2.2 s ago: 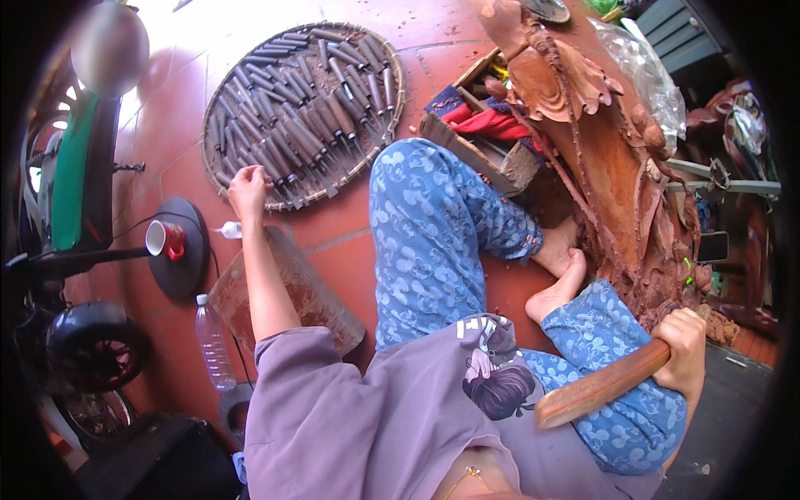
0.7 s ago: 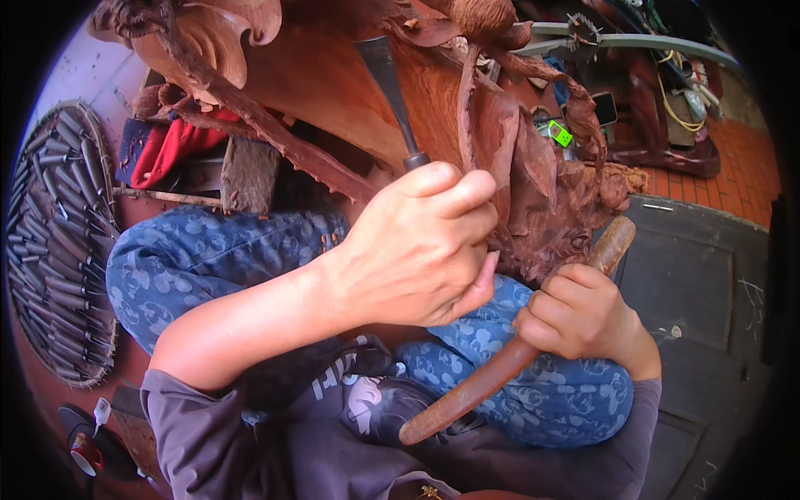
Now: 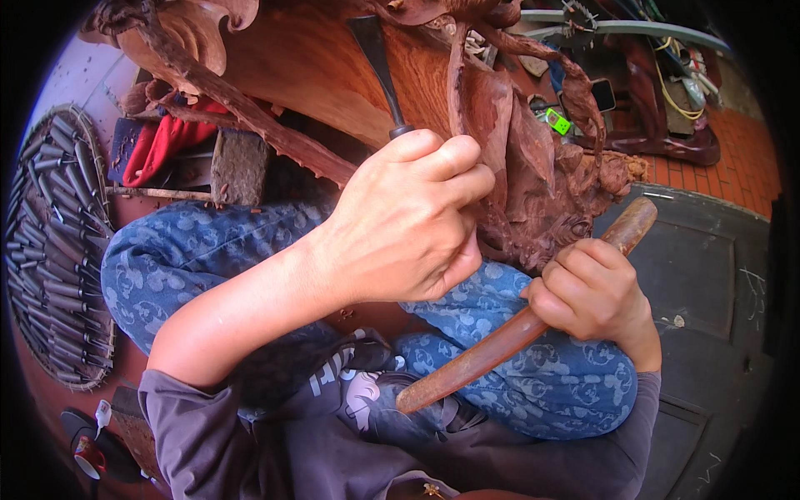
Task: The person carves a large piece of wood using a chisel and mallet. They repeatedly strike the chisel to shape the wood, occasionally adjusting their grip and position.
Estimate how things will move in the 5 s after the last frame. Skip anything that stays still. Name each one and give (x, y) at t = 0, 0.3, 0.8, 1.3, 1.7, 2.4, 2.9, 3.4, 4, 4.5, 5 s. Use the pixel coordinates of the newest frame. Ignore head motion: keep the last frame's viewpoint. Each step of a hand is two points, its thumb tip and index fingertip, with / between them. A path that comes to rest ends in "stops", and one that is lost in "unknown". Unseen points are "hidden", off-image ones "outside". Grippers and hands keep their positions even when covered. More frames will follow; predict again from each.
long wooden mallet: (531, 321) (536, 312) (544, 272) (539, 276) (526, 267) (529, 293) (525, 299) (532, 288) (517, 253) (523, 281) (517, 272)
chisel with dark flared blade: (401, 132) (401, 131) (400, 126) (396, 123) (395, 118) (393, 135) (404, 119) (394, 113) (374, 109) (365, 139) (355, 128)
left hand: (462, 245)/(439, 233) (466, 242)/(442, 236) (465, 234)/(438, 230) (459, 229)/(428, 227) (454, 227)/(433, 219) (461, 243)/(434, 237) (467, 233)/(443, 230) (462, 231)/(430, 225) (437, 214)/(409, 210) (428, 241)/(418, 231) (418, 232)/(395, 228)
right hand: (543, 291)/(548, 290) (553, 261)/(567, 266) (591, 194)/(611, 216) (582, 197)/(600, 217) (578, 200)/(595, 221) (568, 205)/(587, 222) (557, 220)/(575, 240) (575, 197)/(594, 212) (562, 195)/(579, 204) (551, 221)/(564, 235) (558, 210)/(570, 224)

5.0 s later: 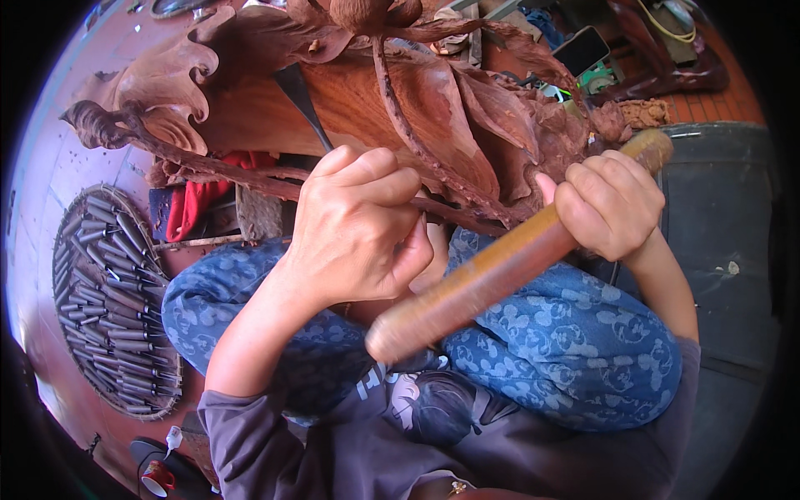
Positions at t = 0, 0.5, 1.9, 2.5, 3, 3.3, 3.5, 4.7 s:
long wooden mallet: (522, 251) (521, 242) (501, 297) (488, 265) (487, 292) (486, 293) (488, 297) (488, 254)
chisel with dark flared blade: (334, 156) (327, 150) (307, 140) (299, 128) (313, 151) (318, 129) (320, 124) (279, 142)
left hand: (413, 233)/(392, 234) (404, 230)/(384, 230) (381, 250)/(350, 240) (373, 229)/(339, 222) (392, 256)/(360, 248) (404, 240)/(365, 234) (408, 229)/(370, 227) (364, 240)/(331, 239)
right hand: (553, 178)/(566, 190) (555, 169)/(563, 178) (531, 231)/(535, 238) (540, 194)/(549, 197) (532, 209)/(541, 210) (529, 207)/(538, 208) (531, 209)/(542, 210) (521, 220)/(529, 207)

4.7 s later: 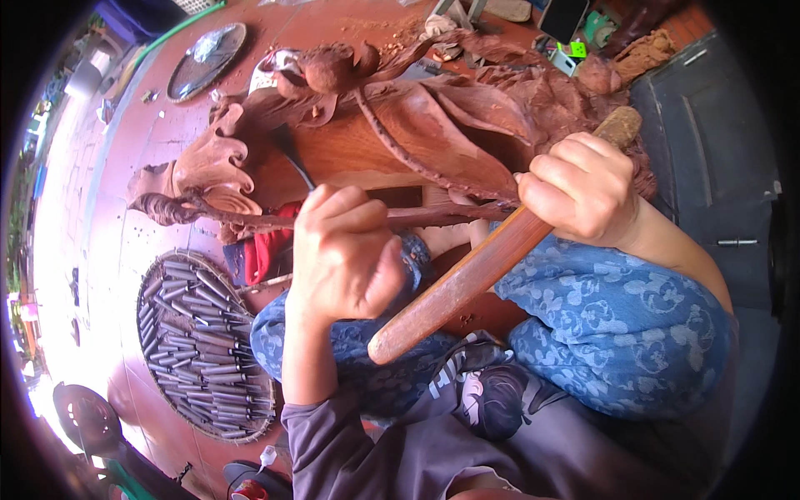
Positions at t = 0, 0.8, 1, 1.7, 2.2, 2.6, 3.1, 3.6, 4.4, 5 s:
long wooden mallet: (510, 240) (521, 269) (519, 278) (509, 235) (557, 237) (569, 236) (555, 258) (627, 210) (607, 214) (664, 222)
chisel with dark flared blade: (315, 191) (318, 181) (319, 180) (313, 163) (370, 309) (393, 325) hidden hidden hidden hidden
chisel with shiny flared blade: hidden hidden hidden hidden hidden hidden hidden hidden (172, 330) (397, 217)
left hand: (400, 251)/(376, 256) (392, 263)/(361, 261) (388, 258)/(360, 259) (388, 242)/(360, 244) (425, 329)/(378, 291) (425, 338)/(420, 281) (188, 374)/(192, 387) (206, 348)/(206, 353) (185, 329)/(167, 323) (495, 266)/(451, 260)
right hand: (534, 202)/(535, 187) (539, 215)/(541, 211) (538, 218)/(539, 208) (534, 192)/(541, 187) (536, 235)/(543, 239) (535, 229)/(549, 243) (539, 221)/(547, 222) (642, 147)/(661, 127) (613, 314)/(571, 299) (649, 141)/(671, 105)

